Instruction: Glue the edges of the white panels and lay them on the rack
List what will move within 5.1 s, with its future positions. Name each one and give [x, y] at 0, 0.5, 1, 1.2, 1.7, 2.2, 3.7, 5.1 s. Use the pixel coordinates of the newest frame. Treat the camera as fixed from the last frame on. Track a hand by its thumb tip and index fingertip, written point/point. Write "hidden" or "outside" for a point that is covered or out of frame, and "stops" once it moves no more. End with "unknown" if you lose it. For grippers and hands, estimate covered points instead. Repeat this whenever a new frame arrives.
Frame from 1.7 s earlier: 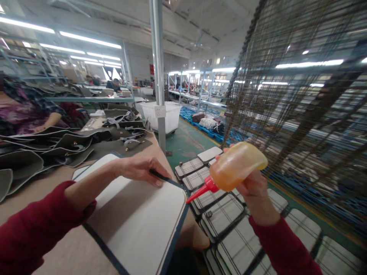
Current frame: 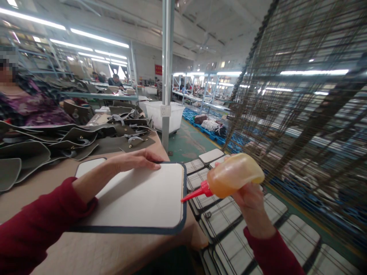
glue squeeze bottle with red nozzle: [232, 176] [231, 178] [233, 176] [233, 176] [216, 178] [233, 147] [227, 159] [232, 134]
white panel with dark blue trim: [131, 197] [129, 196] [130, 196] [133, 194] [145, 189] [135, 191] [131, 195] [170, 182]
left hand: [162, 170]/[168, 172] [158, 167]/[165, 169] [155, 162]/[161, 161] [155, 161]/[159, 159] [158, 157]/[161, 155] [160, 167]/[163, 169] [157, 168]/[164, 162] [161, 164]/[163, 166]
right hand: [245, 179]/[237, 162] [244, 182]/[236, 159] [243, 180]/[243, 162] [241, 180]/[244, 163] [228, 178]/[222, 163] [242, 149]/[240, 130] [236, 162]/[232, 138] [241, 135]/[242, 126]

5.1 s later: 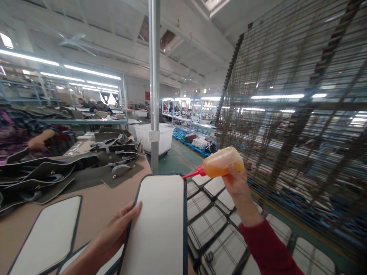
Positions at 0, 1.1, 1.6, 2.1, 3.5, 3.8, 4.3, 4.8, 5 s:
glue squeeze bottle with red nozzle: [221, 163] [221, 174] [217, 180] [217, 187] [219, 207] [219, 210] [219, 213] [221, 211] [224, 210]
white panel with dark blue trim: [158, 228] [154, 235] [151, 234] [147, 243] [143, 241] [142, 238] [141, 232] [141, 225] [142, 216]
left hand: [147, 205]/[151, 204] [147, 200]/[150, 199] [144, 200]/[148, 198] [145, 196]/[149, 192] [138, 188]/[144, 183] [136, 189]/[142, 184] [132, 189]/[138, 184] [124, 190]/[129, 183] [119, 192]/[123, 185]
right hand: [229, 165]/[228, 153] [230, 176]/[227, 161] [226, 182]/[223, 165] [226, 188]/[219, 171] [231, 211]/[214, 188] [230, 214]/[217, 189] [232, 218]/[218, 191] [232, 216]/[222, 192] [232, 215]/[228, 194]

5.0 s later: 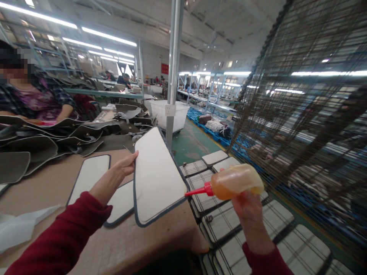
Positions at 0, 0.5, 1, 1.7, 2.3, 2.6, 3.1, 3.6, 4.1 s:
glue squeeze bottle with red nozzle: [235, 182] [232, 189] [225, 186] [229, 142] [230, 144] [221, 160] [221, 183] [230, 172] [217, 154]
white panel with dark blue trim: [157, 176] [161, 169] [164, 172] [160, 182] [161, 182] [157, 182] [154, 169] [164, 187] [160, 193]
left hand: [139, 155]/[142, 150] [140, 154]/[142, 149] [144, 151]/[148, 148] [157, 150]/[157, 149] [159, 152]/[158, 151] [154, 150]/[154, 150] [130, 158]/[133, 153] [142, 164]/[145, 163] [151, 159]/[156, 158]
right hand: [243, 186]/[241, 169] [238, 193]/[245, 180] [236, 187]/[230, 176] [237, 143]/[241, 137] [239, 145]/[241, 137] [232, 162]/[229, 148] [234, 180]/[224, 175] [240, 173]/[233, 162] [225, 156]/[224, 144]

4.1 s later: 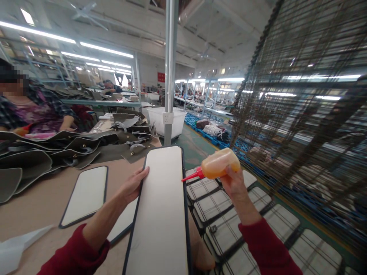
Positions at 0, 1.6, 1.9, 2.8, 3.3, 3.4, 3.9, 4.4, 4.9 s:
glue squeeze bottle with red nozzle: [218, 163] [196, 196] [202, 193] [225, 204] [254, 173] [254, 173] [254, 179] [254, 184] [254, 188]
white panel with dark blue trim: [161, 206] [172, 178] [179, 180] [164, 192] [149, 208] [150, 209] [148, 211] [144, 208] [142, 206]
right hand: [227, 166]/[225, 152] [206, 193]/[198, 189] [211, 192]/[204, 187] [237, 200]/[228, 193] [268, 175]/[262, 162] [268, 176]/[261, 160] [269, 183]/[260, 162] [268, 190]/[258, 168] [267, 195]/[256, 168]

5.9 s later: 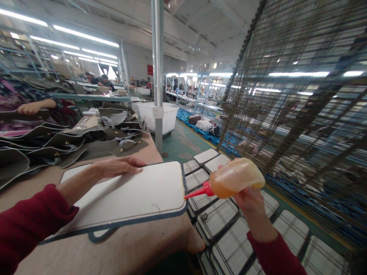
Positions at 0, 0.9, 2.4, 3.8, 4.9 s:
glue squeeze bottle with red nozzle: [234, 178] [233, 180] [224, 179] [214, 179] [211, 182]
white panel with dark blue trim: [127, 195] [137, 195] [150, 195] [148, 199] [153, 192]
left hand: [144, 172]/[153, 174] [143, 172]/[150, 170] [148, 174]/[154, 170] [150, 170]/[147, 168] [154, 163]/[151, 161]
right hand: [246, 182]/[239, 157] [240, 184]/[244, 169] [231, 182]/[235, 172] [219, 180]/[222, 169] [218, 185]/[221, 167]

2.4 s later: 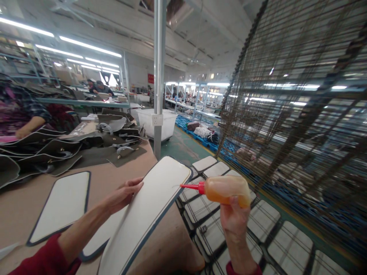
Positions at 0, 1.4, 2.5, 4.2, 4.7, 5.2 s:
glue squeeze bottle with red nozzle: [224, 190] [214, 190] [212, 194] [211, 182] [210, 171] [209, 163]
white panel with dark blue trim: [148, 208] [145, 212] [150, 204] hidden [158, 196] [163, 197]
left hand: [147, 185]/[152, 180] [148, 180]/[145, 177] [153, 173]/[149, 171] unknown
right hand: [232, 193]/[236, 182] [220, 192]/[223, 179] [219, 197]/[221, 177] [219, 183]/[219, 172] unknown

